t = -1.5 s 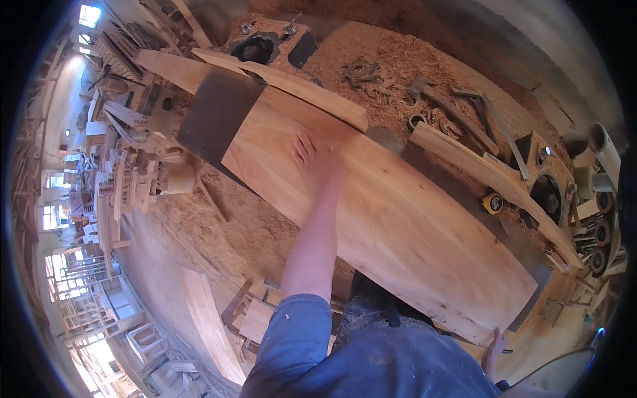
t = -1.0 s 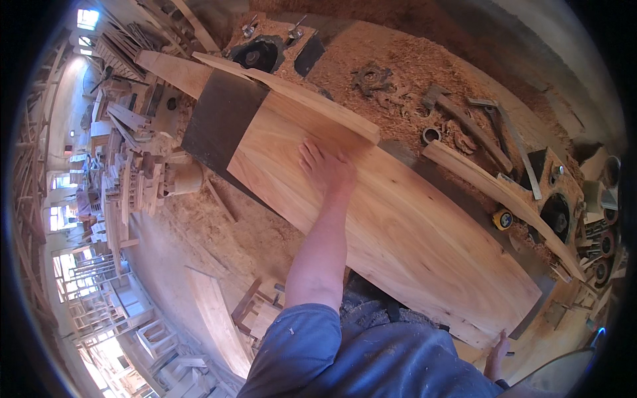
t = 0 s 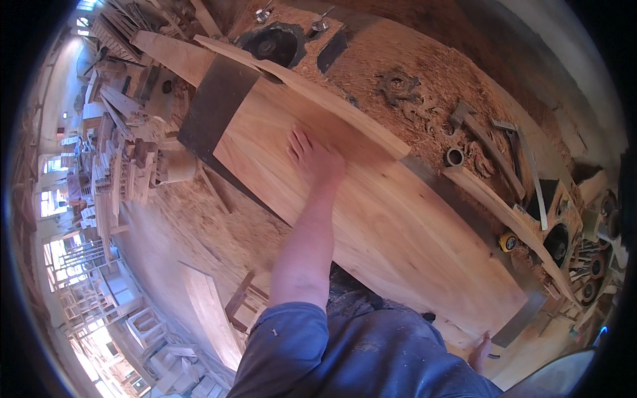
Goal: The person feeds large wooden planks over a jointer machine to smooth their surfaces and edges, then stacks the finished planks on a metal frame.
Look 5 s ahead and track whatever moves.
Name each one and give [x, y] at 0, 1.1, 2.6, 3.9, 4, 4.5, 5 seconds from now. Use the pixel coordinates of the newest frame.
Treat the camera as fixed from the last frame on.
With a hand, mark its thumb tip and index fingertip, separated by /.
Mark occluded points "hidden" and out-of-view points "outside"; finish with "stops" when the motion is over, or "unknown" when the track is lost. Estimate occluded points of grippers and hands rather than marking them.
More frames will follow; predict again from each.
large wide wooden plank: [366, 209] [324, 171] [329, 184] [300, 164] [297, 162] [281, 149] [281, 152]
left hand: [328, 143]/[302, 128] [278, 105]/[258, 97] [311, 134]/[286, 120] [285, 116]/[261, 105] [282, 113]/[257, 103] [268, 102]/[247, 94] [283, 163]/[263, 150]
right hand: [488, 332]/[482, 331] [474, 315]/[470, 315] [436, 309]/[440, 315] [422, 269]/[426, 255] unknown

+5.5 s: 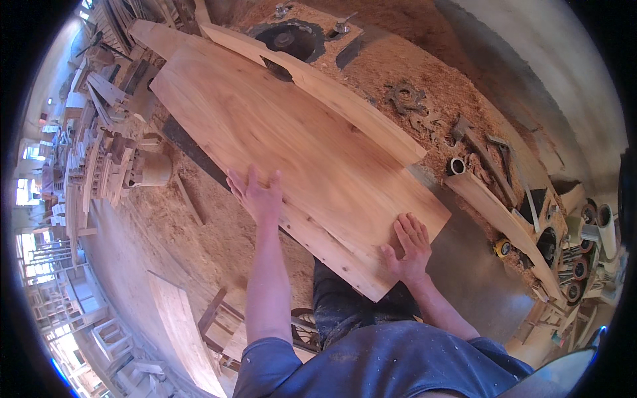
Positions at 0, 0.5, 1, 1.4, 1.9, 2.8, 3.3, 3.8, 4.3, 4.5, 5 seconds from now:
large wide wooden plank: [279, 151] [263, 130] [245, 116] [235, 108] [232, 111] [215, 92] [210, 83] [200, 75] [173, 72] [163, 79] [175, 127]
left hand: [276, 175]/[251, 166] [250, 154]/[228, 148] [232, 136]/[212, 132] [243, 141]/[223, 135] [261, 159]/[240, 150] [229, 132]/[210, 129] [213, 128]/[187, 116] [201, 111]/[187, 105] [184, 121]/[163, 128] [179, 149]/[178, 151] [201, 218]/[199, 213]
right hand: [389, 245]/[398, 223] [359, 223]/[369, 197] [333, 200]/[340, 174] [330, 193]/[338, 170] [315, 188]/[325, 162] [272, 155]/[282, 130] [254, 143]/[265, 117] [232, 123]/[244, 101] [198, 127]/[208, 105] [187, 139]/[193, 117] [227, 212]/[219, 193]

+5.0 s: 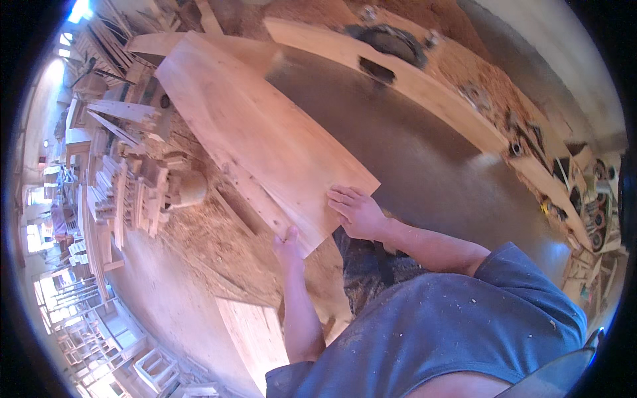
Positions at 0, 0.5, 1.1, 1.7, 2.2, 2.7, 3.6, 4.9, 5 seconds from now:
large wide wooden plank: [254, 134] [306, 212] [282, 192] [231, 169] [587, 180] [553, 249] [551, 270] [507, 261] [504, 248]
left hand: [295, 228]/[286, 224] [326, 306]/[332, 299] [244, 216]/[253, 213] [196, 233]/[206, 217] [420, 297]/[379, 252] [532, 275]/[528, 273] [500, 267]/[512, 258] [530, 251]/[530, 248] [528, 231]/[530, 226]
right hand: [344, 215]/[334, 198] [407, 254]/[406, 257] [383, 234]/[387, 240] [403, 257]/[402, 249] [599, 219]/[583, 198] [549, 244]/[546, 228] [585, 290]/[585, 280] [570, 292]/[569, 288] [569, 281]/[566, 275]

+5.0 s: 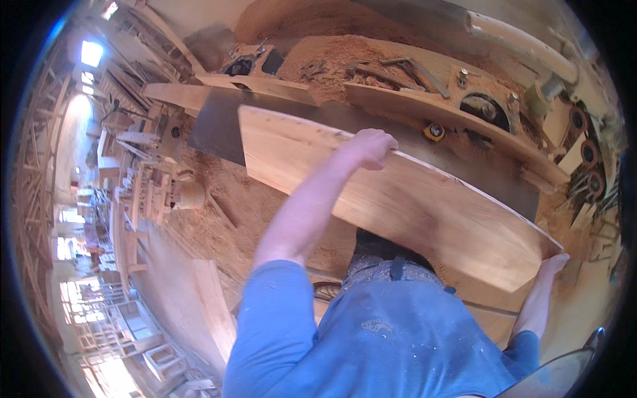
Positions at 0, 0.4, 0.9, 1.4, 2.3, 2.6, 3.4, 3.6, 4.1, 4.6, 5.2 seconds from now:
large wide wooden plank: [403, 199] [391, 204] [373, 185] [356, 172] [329, 162] [321, 156] [304, 150] [304, 149] [313, 150] [301, 148] [297, 147]
left hand: [378, 157]/[385, 152] [336, 154]/[316, 149] [318, 131]/[298, 127] [304, 124]/[285, 121] [285, 121]/[268, 117] [278, 119]/[264, 116] [263, 113]/[251, 111] [262, 111]/[249, 110] [287, 116]/[269, 116] [276, 116]/[258, 115] [267, 113]/[251, 112]
right hand: [562, 252]/[558, 245] [529, 277]/[530, 282] [521, 276]/[517, 286] [514, 261]/[512, 271] [497, 245]/[497, 258] [491, 243]/[494, 254] [479, 233]/[477, 244] [476, 234]/[476, 245] [470, 235]/[474, 245] [457, 226]/[462, 238] [447, 232]/[457, 234]

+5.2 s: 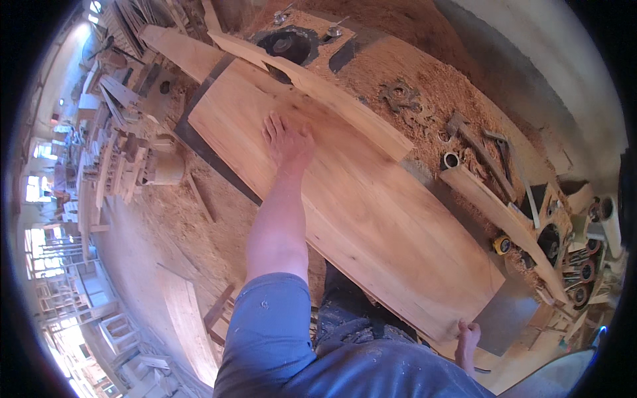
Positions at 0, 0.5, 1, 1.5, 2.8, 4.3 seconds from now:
large wide wooden plank: [336, 194] [348, 206] [327, 187] [303, 167] [307, 174] [256, 130]
left hand: [302, 127]/[277, 116] [297, 125]/[273, 115] [282, 115]/[259, 106] [268, 100]/[250, 93] [283, 163]/[250, 158] [256, 137]/[227, 134]
right hand: [461, 321]/[467, 321] [455, 317]/[466, 299] [444, 307]/[455, 291] [436, 296]/[447, 281] [418, 278]/[429, 258] [355, 217]/[363, 194]

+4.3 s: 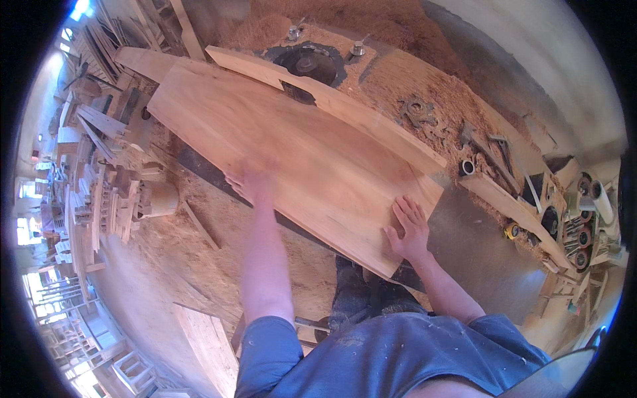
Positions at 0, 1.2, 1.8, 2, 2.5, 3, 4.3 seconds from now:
large wide wooden plank: [279, 154] [246, 134] [231, 124] [228, 120] [220, 107] [213, 102] [175, 118]
left hand: [274, 161]/[240, 160] [250, 149]/[222, 148] [261, 158]/[233, 157] [253, 154]/[225, 152] [238, 144]/[209, 143] [227, 137]/[196, 136] [218, 192]/[219, 195]
right hand: [391, 229]/[396, 207] [325, 193]/[334, 168] [296, 180]/[306, 152] [287, 175]/[297, 147] [269, 164]/[279, 138] [255, 157]/[265, 130] [232, 179]/[227, 160]

